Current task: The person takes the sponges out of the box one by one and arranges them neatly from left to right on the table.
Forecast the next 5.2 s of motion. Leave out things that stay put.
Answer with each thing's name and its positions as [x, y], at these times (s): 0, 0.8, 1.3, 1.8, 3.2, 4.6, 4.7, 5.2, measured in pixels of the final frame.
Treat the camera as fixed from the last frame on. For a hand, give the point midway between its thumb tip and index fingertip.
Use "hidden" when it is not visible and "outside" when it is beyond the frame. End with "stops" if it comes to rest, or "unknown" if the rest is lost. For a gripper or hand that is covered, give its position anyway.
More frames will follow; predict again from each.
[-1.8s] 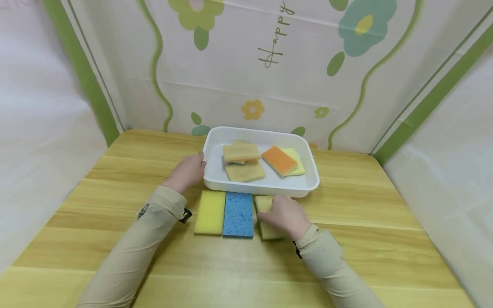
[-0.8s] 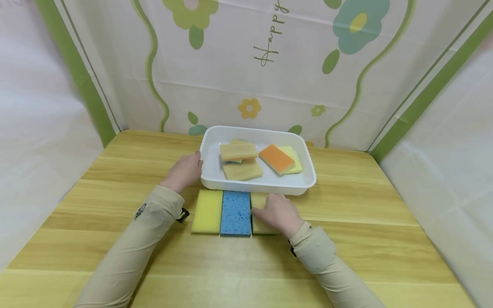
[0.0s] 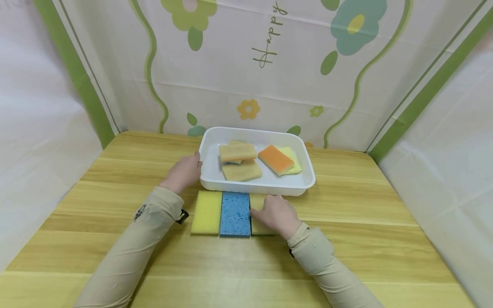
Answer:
right hand: [259, 217] [259, 217] [258, 217] [258, 215] [263, 209] [285, 163] [285, 163] [275, 162]

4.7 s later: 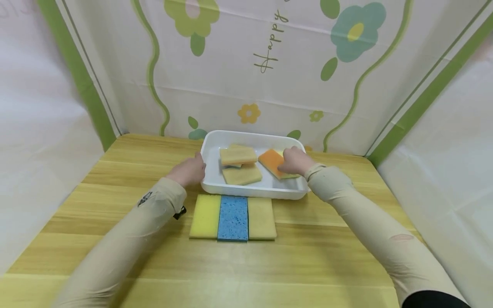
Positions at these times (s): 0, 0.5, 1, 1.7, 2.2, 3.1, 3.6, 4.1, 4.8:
right hand: [285, 167] [275, 166] [276, 167] [275, 168] [275, 168] [275, 167] [277, 168] [275, 167] [278, 162]

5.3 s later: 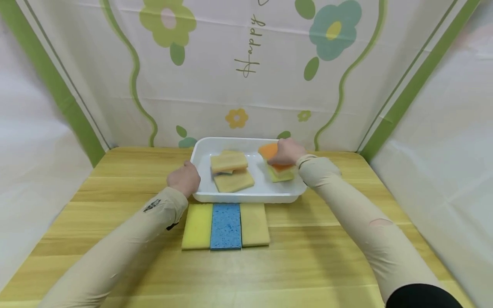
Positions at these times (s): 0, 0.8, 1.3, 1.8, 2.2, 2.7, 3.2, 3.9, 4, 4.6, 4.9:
orange sponge: [276, 157] [283, 158] [279, 178] [294, 206] [290, 226] [283, 226] [280, 225] stops
right hand: [276, 160] [286, 163] [284, 186] [297, 214] [291, 232] [285, 233] [282, 233] stops

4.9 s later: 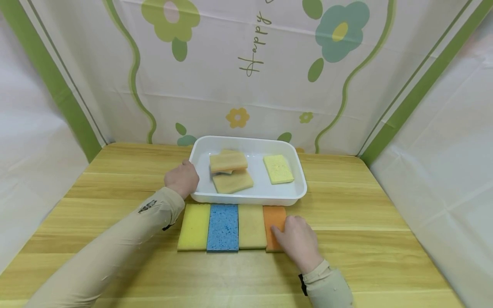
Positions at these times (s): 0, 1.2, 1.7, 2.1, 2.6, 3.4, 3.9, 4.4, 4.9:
right hand: [280, 234] [282, 232] [280, 211] [267, 189] [264, 166] [272, 167] [268, 171] [266, 175] [269, 175]

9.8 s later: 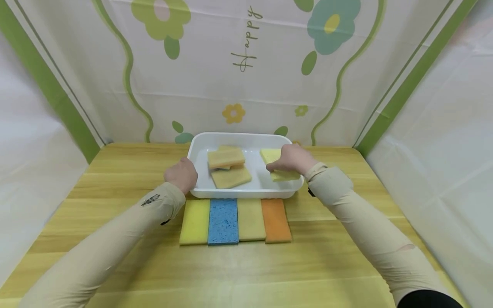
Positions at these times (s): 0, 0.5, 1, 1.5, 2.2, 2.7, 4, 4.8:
pale yellow textured sponge: [279, 164] [283, 172] [285, 186] [294, 195] [305, 213] [308, 220] [299, 218] [299, 219]
right hand: [277, 168] [284, 178] [288, 194] [297, 202] [311, 223] [311, 229] [301, 226] [299, 226]

